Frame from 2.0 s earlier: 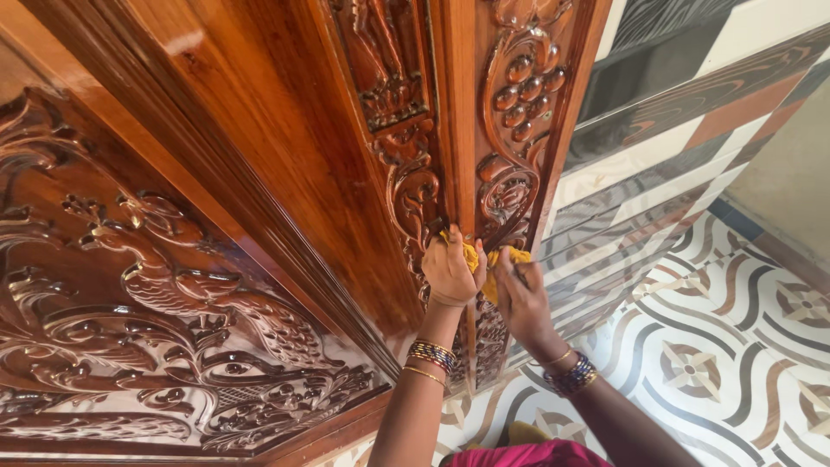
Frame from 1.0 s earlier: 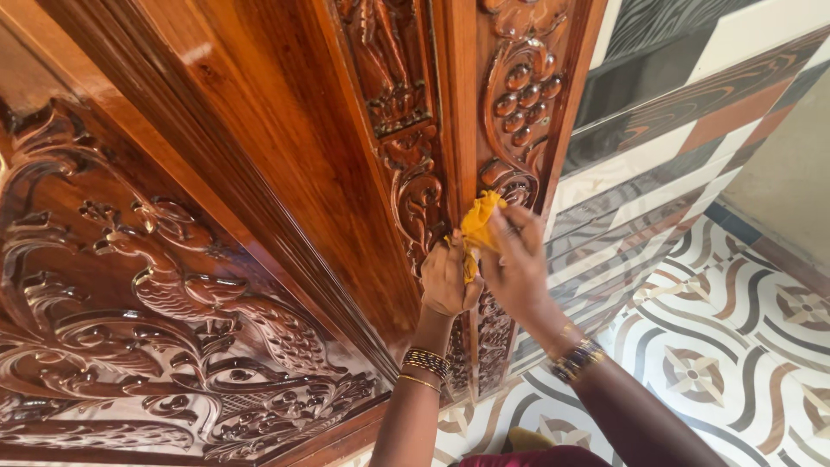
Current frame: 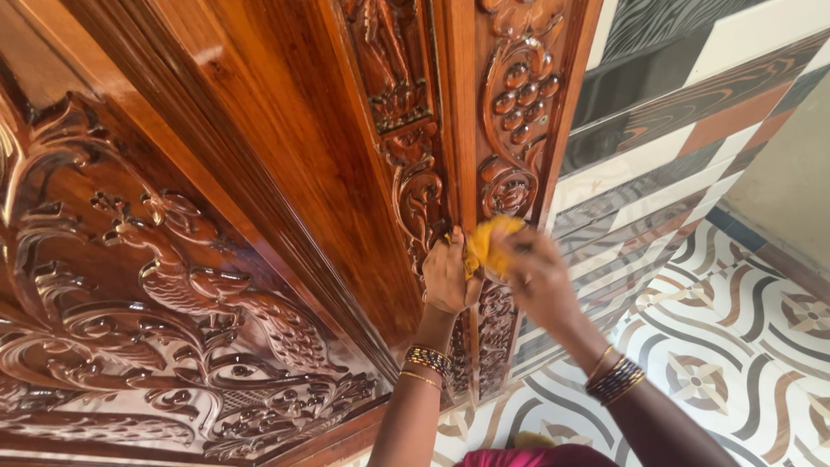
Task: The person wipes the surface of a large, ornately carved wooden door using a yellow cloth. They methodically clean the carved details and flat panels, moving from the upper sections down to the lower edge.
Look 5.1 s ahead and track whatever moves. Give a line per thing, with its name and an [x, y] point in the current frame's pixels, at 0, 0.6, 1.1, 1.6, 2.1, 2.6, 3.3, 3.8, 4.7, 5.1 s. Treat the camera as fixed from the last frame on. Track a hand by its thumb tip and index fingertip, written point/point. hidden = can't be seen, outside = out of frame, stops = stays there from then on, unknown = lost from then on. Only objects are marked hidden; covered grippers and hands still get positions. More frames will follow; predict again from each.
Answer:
bunched yellow cloth: [494, 243] [495, 262] [491, 261] [502, 260] [514, 266] [528, 307] [528, 311] [543, 303] [531, 280] [517, 322]
yellow rag with dangling end: [467, 259] [466, 267] [464, 260] [462, 290] [461, 313] [460, 334] [446, 333] [447, 292] stops
left hand: [473, 268]/[454, 229] [478, 271]/[453, 237] [480, 270]/[451, 232] [452, 308]/[454, 269] [465, 337]/[470, 290] [457, 344]/[468, 311] [453, 339]/[448, 322] [468, 296]/[439, 272] [467, 290]/[448, 271] [467, 293]/[448, 276]
right hand: [511, 268]/[494, 243] [506, 289]/[496, 262] [501, 291]/[489, 276] [508, 285]/[500, 274] [509, 284]/[500, 268] [524, 318]/[528, 305] [519, 322]/[522, 311] [534, 304]/[538, 298] [517, 292]/[512, 280] [513, 333]/[511, 321]

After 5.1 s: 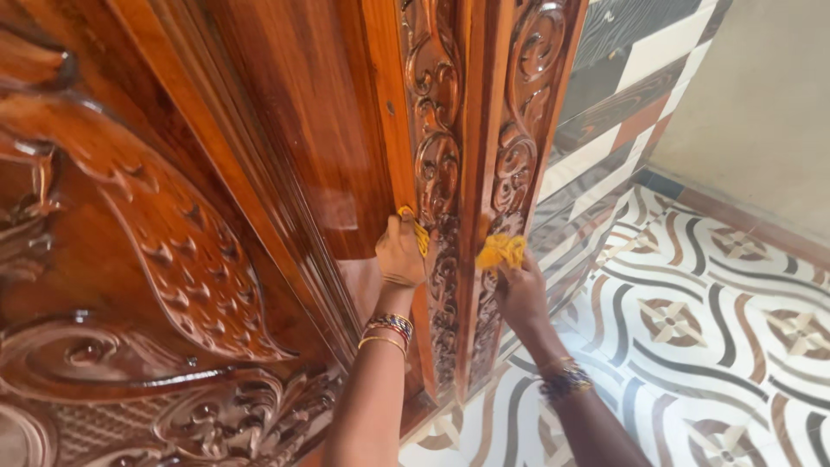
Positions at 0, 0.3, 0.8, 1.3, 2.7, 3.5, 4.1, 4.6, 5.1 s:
bunched yellow cloth: [502, 253] [530, 176] [521, 216] [518, 229] [457, 208] [466, 260] [435, 240] [393, 181] [292, 150]
yellow rag with dangling end: [418, 233] [420, 234] [423, 233] [424, 239] [417, 293] [421, 386] [344, 267] [299, 389] [357, 426]
left hand: [435, 229]/[411, 208] [436, 234]/[413, 210] [438, 234]/[416, 210] [442, 239]/[419, 216] [426, 284]/[420, 265] [428, 382]/[426, 370] [349, 265]/[347, 247] [308, 382]/[305, 369] [364, 422]/[362, 414]
right hand: [500, 267]/[494, 253] [523, 189]/[527, 179] [517, 228]/[515, 220] [507, 236]/[505, 221] [457, 240]/[456, 221] [459, 267]/[456, 260] [415, 250]/[422, 238] [369, 206]/[379, 172] [311, 189]/[309, 164]

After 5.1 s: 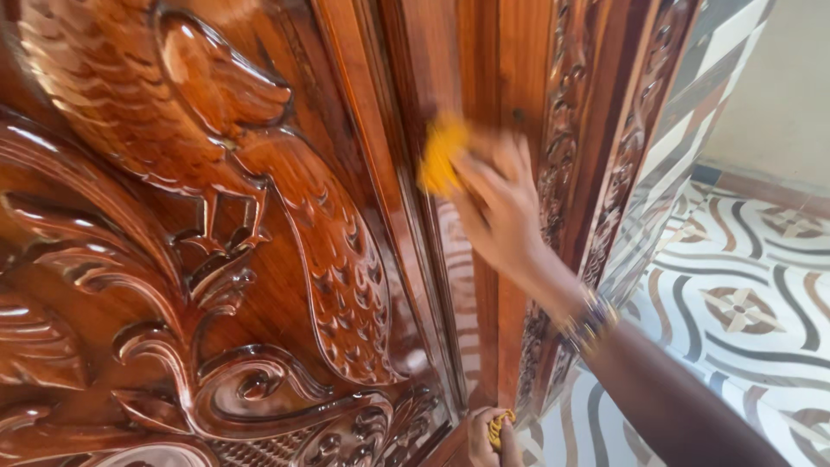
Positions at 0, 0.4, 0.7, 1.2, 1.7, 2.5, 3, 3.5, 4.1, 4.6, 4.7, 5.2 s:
bunched yellow cloth: [444, 154] [446, 221] [417, 152] [440, 290] [438, 325] [464, 351] [485, 280] [491, 255] [472, 263] [462, 300] [455, 269] [435, 252]
yellow rag with dangling end: [499, 428] [517, 436] [505, 425] [487, 420] [503, 450] [501, 445] [501, 429] [502, 435] [497, 432] [495, 429] stops
left hand: [505, 424]/[502, 416] [513, 420]/[511, 413] [509, 420]/[507, 413] [493, 414]/[490, 409] [492, 410]/[496, 408] [474, 417]/[476, 412] [480, 413]/[484, 401] [483, 421]/[487, 407] [476, 417]/[482, 406] stops
right hand: [463, 187]/[461, 163] [441, 261]/[429, 239] [413, 187]/[414, 176] [460, 324]/[441, 295] [439, 357]/[428, 334] [470, 384]/[460, 362] [477, 300]/[474, 287] [492, 290]/[485, 263] [470, 280]/[469, 260] [467, 315]/[458, 303] [457, 286]/[454, 275] [440, 264]/[436, 260]

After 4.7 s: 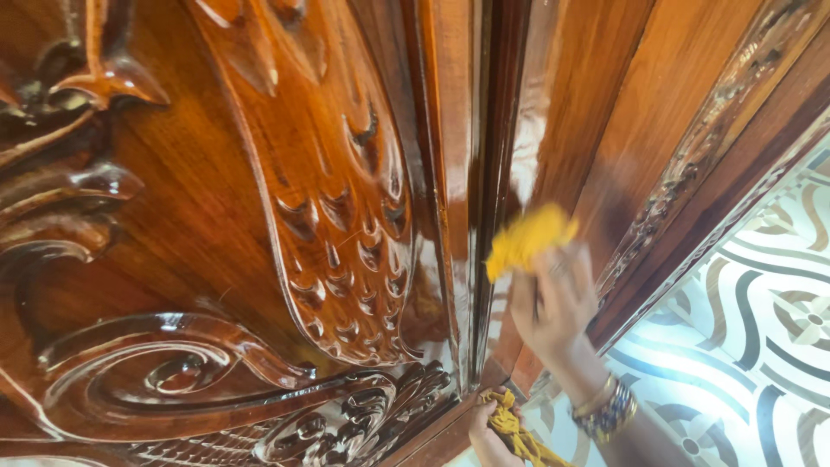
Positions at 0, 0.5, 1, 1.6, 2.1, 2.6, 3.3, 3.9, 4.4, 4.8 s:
bunched yellow cloth: [530, 239] [518, 211] [526, 236] [494, 348] [512, 333] [505, 324] [516, 336] [512, 349] [543, 272] [519, 319]
yellow rag with dangling end: [510, 423] [506, 417] [509, 417] [502, 429] [502, 431] [506, 434] [487, 432] [507, 432] [512, 425] [516, 426]
left hand: [488, 403]/[495, 392] [485, 398]/[495, 387] [488, 397]/[496, 387] [485, 408]/[493, 394] [481, 408]/[488, 396] [483, 413]/[491, 402] [463, 413]/[471, 401] [485, 410]/[494, 398] [490, 407]/[500, 395] [494, 406]/[502, 391]
right hand: [526, 262]/[529, 248] [520, 230]/[518, 223] [523, 249]/[524, 248] [498, 369]/[497, 363] [508, 347]/[510, 343] [503, 340]/[507, 337] [504, 357]/[500, 350] [511, 361]/[510, 349] [527, 291]/[528, 276] [536, 322]/[536, 304]

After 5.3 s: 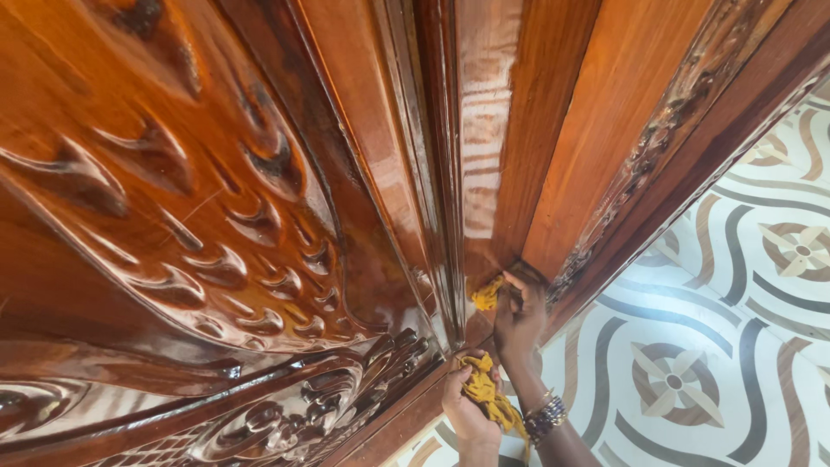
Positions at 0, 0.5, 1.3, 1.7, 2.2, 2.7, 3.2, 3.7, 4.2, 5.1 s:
bunched yellow cloth: [489, 293] [536, 223] [491, 275] [505, 238] [514, 236] [489, 302] [475, 312] [478, 314] [482, 313] [485, 328]
yellow rag with dangling end: [486, 389] [490, 389] [488, 387] [491, 388] [487, 389] [484, 393] [462, 390] [462, 389] [468, 393] [461, 398]
left hand: [464, 370]/[475, 355] [469, 370]/[481, 356] [469, 368]/[477, 355] [471, 367]/[482, 355] [468, 369]/[478, 357] [460, 370]/[471, 355] [440, 373]/[449, 358] [438, 373]/[449, 358] [443, 370]/[455, 355] [438, 380]/[448, 365]
right hand: [505, 288]/[509, 272] [491, 254]/[513, 223] [492, 286]/[493, 274] [510, 247]/[520, 237] [518, 247]/[526, 225] [496, 299]/[504, 290] [478, 323]/[481, 308] [485, 325]/[482, 310] [491, 322]/[491, 308] [494, 324]/[497, 320]

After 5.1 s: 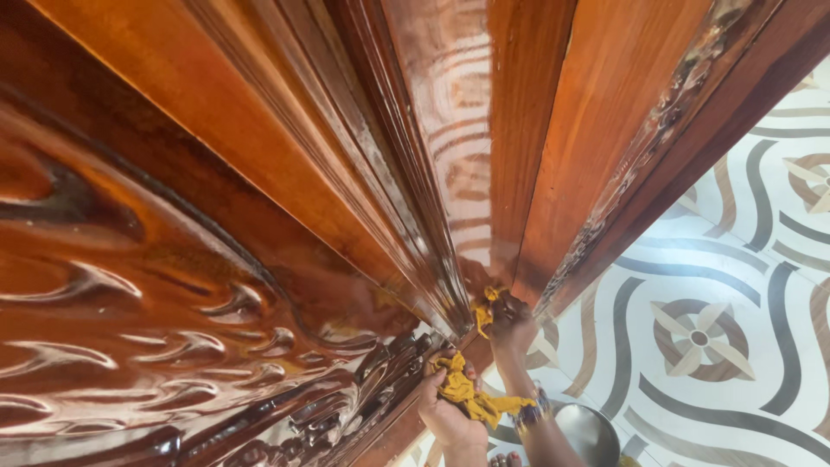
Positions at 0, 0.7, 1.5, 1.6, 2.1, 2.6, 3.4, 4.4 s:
bunched yellow cloth: [488, 307] [482, 311] [576, 396] [597, 423] [602, 423] hidden hidden [589, 346]
yellow rag with dangling end: [464, 389] [443, 392] [512, 393] [528, 398] [570, 394] [555, 389] [556, 399] [561, 384]
left hand: [438, 373]/[448, 355] [415, 377]/[422, 358] [484, 372]/[491, 356] [502, 370]/[510, 359] [545, 357]/[550, 353] [535, 351]/[541, 347] [537, 363]/[542, 360] [545, 350]/[550, 344]
right hand: [496, 303]/[500, 298] [488, 303]/[496, 295] [571, 397]/[581, 398] [590, 412]/[602, 416] [593, 435]/[596, 432] [584, 420]/[587, 407] [595, 425]/[593, 428] [589, 358]/[593, 336]

